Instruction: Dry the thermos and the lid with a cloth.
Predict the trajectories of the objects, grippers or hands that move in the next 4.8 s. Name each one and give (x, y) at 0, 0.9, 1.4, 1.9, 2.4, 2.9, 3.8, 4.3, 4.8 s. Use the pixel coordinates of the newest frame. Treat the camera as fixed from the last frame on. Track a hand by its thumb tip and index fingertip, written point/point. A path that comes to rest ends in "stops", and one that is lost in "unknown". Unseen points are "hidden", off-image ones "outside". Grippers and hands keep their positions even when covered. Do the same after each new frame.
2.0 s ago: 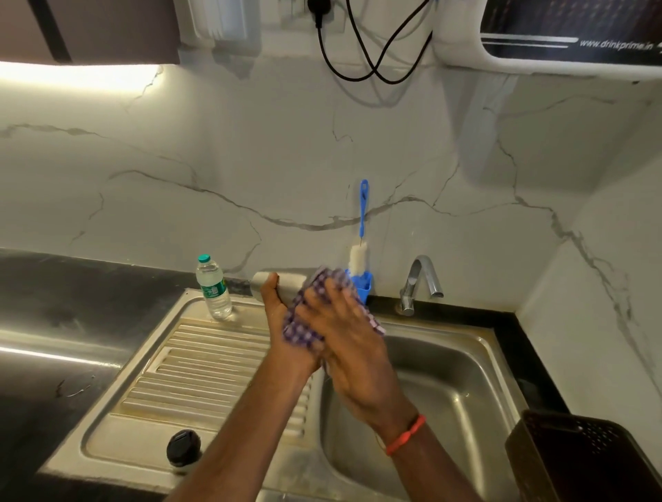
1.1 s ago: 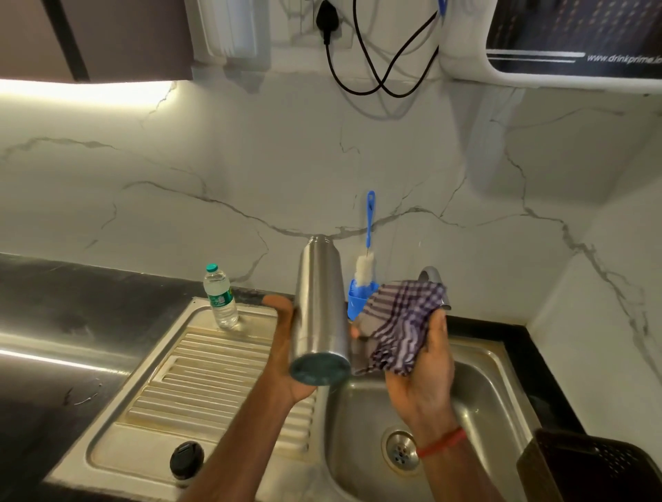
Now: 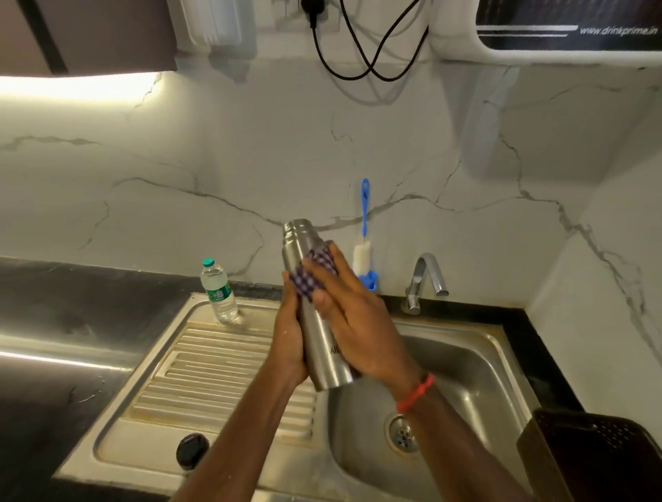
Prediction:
stainless steel thermos: (314, 311) (274, 295) (294, 329) (309, 393) (303, 358) (274, 324) (207, 316) (157, 322) (115, 365)
purple checkered cloth: (313, 269) (332, 349) (422, 266) (329, 286) (329, 253) (268, 279) (300, 365) (312, 338) (280, 344)
left hand: (302, 273)/(334, 279) (266, 273)/(306, 272) (305, 322)/(321, 309) (327, 376)/(361, 358) (327, 365)/(335, 327) (248, 282)/(297, 282) (198, 295)/(212, 284) (171, 316)/(152, 303) (141, 355)/(113, 342)
right hand: (310, 293)/(300, 257) (316, 357)/(324, 313) (456, 252)/(416, 232) (303, 315)/(288, 274) (323, 265)/(303, 250) (245, 300)/(258, 246) (289, 340)/(279, 332) (304, 319)/(301, 309) (288, 325)/(285, 324)

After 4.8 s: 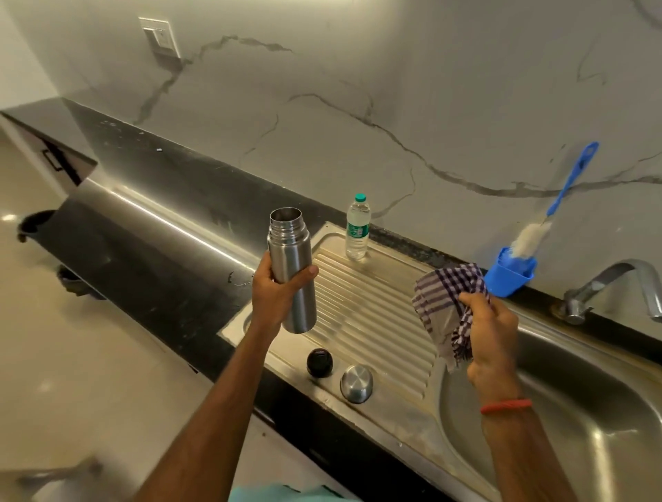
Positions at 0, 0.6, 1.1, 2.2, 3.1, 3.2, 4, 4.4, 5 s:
stainless steel thermos: (293, 271) (284, 297) (278, 307) stops
purple checkered cloth: (449, 308) (401, 300) (395, 305) (418, 322) (588, 307) (501, 321) (544, 332) (550, 320) (597, 325)
black thermos stopper: (320, 362) (320, 362) (320, 362) (321, 365) (469, 314) hidden hidden hidden hidden
left hand: (314, 270)/(289, 249) (306, 311)/(282, 282) (298, 322)/(277, 289) (331, 377)/(323, 340) (476, 308)/(472, 296) (470, 291)/(495, 296) (558, 298)/(535, 330) (537, 258)/(564, 298) (601, 270)/(587, 298)
right hand: (463, 291)/(464, 290) (405, 289)/(413, 279) (399, 292)/(407, 282) (424, 306)/(427, 294) (573, 305)/(581, 270) (489, 354)/(488, 284) (583, 301)/(539, 293) (530, 344)/(547, 284) (628, 317)/(591, 289)

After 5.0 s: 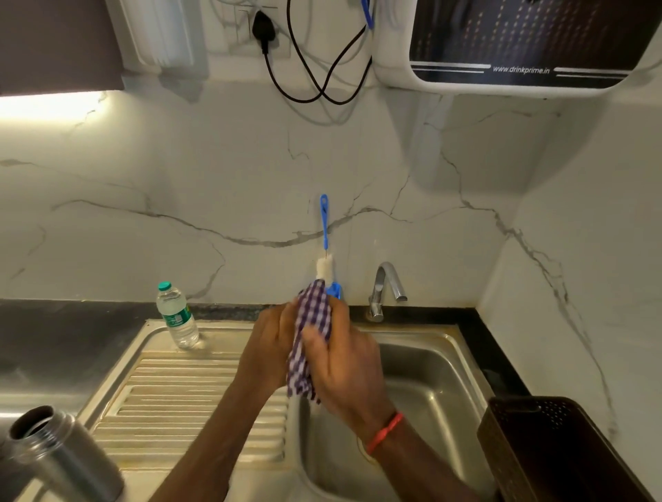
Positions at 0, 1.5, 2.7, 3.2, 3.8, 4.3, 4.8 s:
purple checkered cloth: (309, 333) (325, 339) (344, 322) (364, 328) (361, 329) (279, 363) (291, 357)
black thermos stopper: hidden (278, 314) (273, 345) (293, 323) (270, 356) hidden hidden
left hand: (303, 292)/(311, 314) (260, 302)/(276, 305) (285, 326)/(304, 335) (299, 343)/(296, 302) (251, 323)/(287, 332) (268, 333)/(294, 329) (289, 340)/(306, 342)
right hand: (310, 323)/(308, 307) (325, 308)/(309, 328) (354, 285)/(340, 296) (378, 282)/(348, 288) (383, 289)/(353, 287) (272, 369)/(273, 319) (284, 379)/(288, 324)

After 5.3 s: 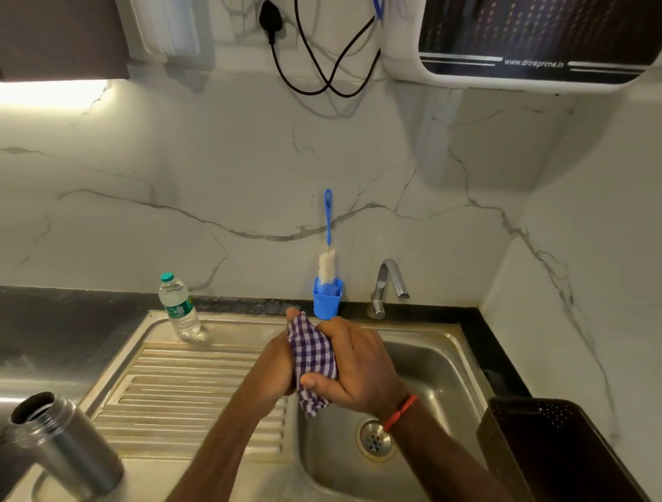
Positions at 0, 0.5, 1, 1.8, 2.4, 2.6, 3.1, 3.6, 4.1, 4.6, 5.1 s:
purple checkered cloth: (311, 360) (310, 338) (311, 331) (304, 339) (320, 326) (270, 339) (304, 345) (291, 341) (277, 349) (264, 360) (256, 374)
black thermos stopper: hidden hidden hidden hidden (264, 327) (256, 328) (236, 331) (234, 340) (186, 388) (169, 448) (170, 463)
left hand: (303, 319)/(310, 336) (293, 298)/(303, 319) (285, 292)/(297, 322) (287, 299)/(293, 331) (239, 303)/(274, 323) (263, 311)/(278, 326) (204, 313)/(231, 326) (220, 329)/(215, 334) (195, 401)/(183, 373) (155, 472)/(173, 432) (152, 494)/(173, 443)
right hand: (304, 365)/(311, 327) (314, 312)/(311, 304) (310, 304)/(303, 307) (302, 311)/(299, 316) (331, 289)/(311, 288) (270, 329)/(277, 305) (313, 310)/(286, 320) (309, 312)/(292, 309) (278, 333)/(272, 326) (261, 343)/(259, 339) (253, 359)/(254, 353)

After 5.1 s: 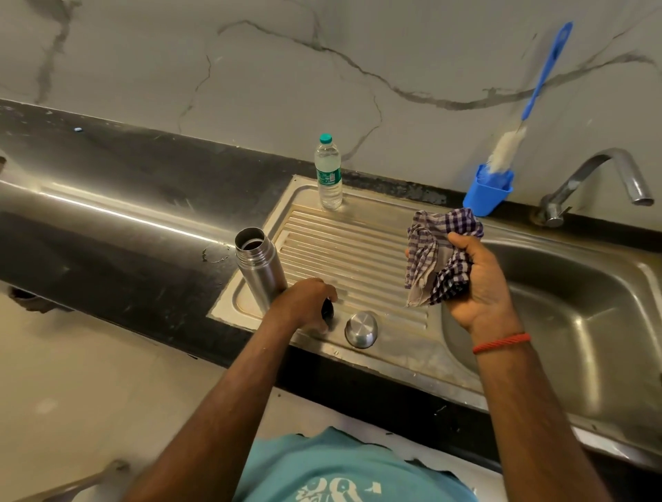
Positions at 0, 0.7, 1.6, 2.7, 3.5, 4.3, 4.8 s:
purple checkered cloth: (440, 256) (486, 276) (583, 249) (521, 247) (553, 238) (541, 284) (552, 218)
steel thermos cup lid: (361, 329) (367, 331) (470, 249) hidden (513, 245) (544, 222) (537, 229)
left hand: (323, 329)/(335, 296) (365, 336)/(374, 310) (515, 246)/(464, 237) (448, 193)/(501, 195) (458, 180)/(529, 161) (460, 184)/(521, 143) (437, 179)/(516, 167)
right hand: (445, 239)/(434, 233) (496, 257)/(486, 249) (604, 232)/(590, 222) (529, 278)/(509, 242) (561, 234)/(544, 203) (580, 217)/(526, 215) (553, 232)/(541, 198)

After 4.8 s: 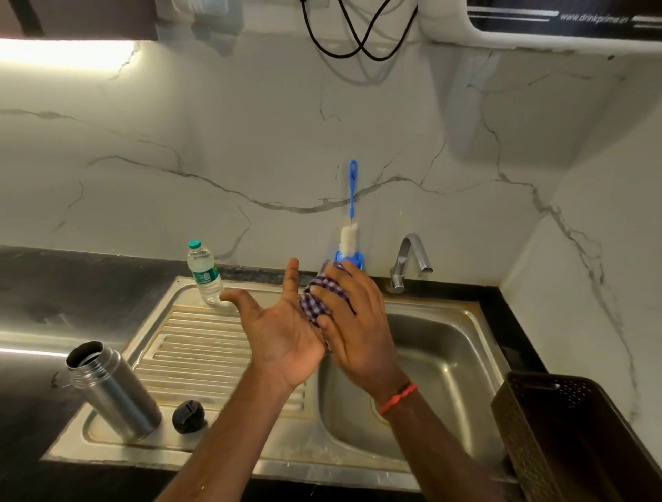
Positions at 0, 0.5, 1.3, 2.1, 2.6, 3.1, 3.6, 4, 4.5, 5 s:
purple checkered cloth: (324, 297) (351, 326) (312, 322) (329, 319) (338, 326) (338, 323) (354, 305) (338, 304) (350, 301) (351, 294)
steel thermos cup lid: (331, 305) (333, 309) hidden (300, 334) (322, 310) (331, 304) (334, 287) (332, 280) (331, 277) (334, 271)
left hand: (230, 281)/(306, 261) (275, 272)/(330, 272) (262, 273)/(316, 271) (268, 272)/(294, 286) (332, 310)/(320, 291) (315, 271)/(328, 296) (353, 290)/(341, 276) (311, 242)/(338, 276) (341, 266)/(331, 267) (343, 264)/(344, 264)
right hand: (322, 308)/(318, 283) (366, 290)/(345, 285) (305, 310)/(303, 286) (318, 307)/(314, 309) (352, 279)/(348, 276) (341, 267)/(337, 274) (358, 249)/(352, 257) (340, 250)/(338, 257) (354, 240)/(346, 246) (356, 239)/(349, 247)

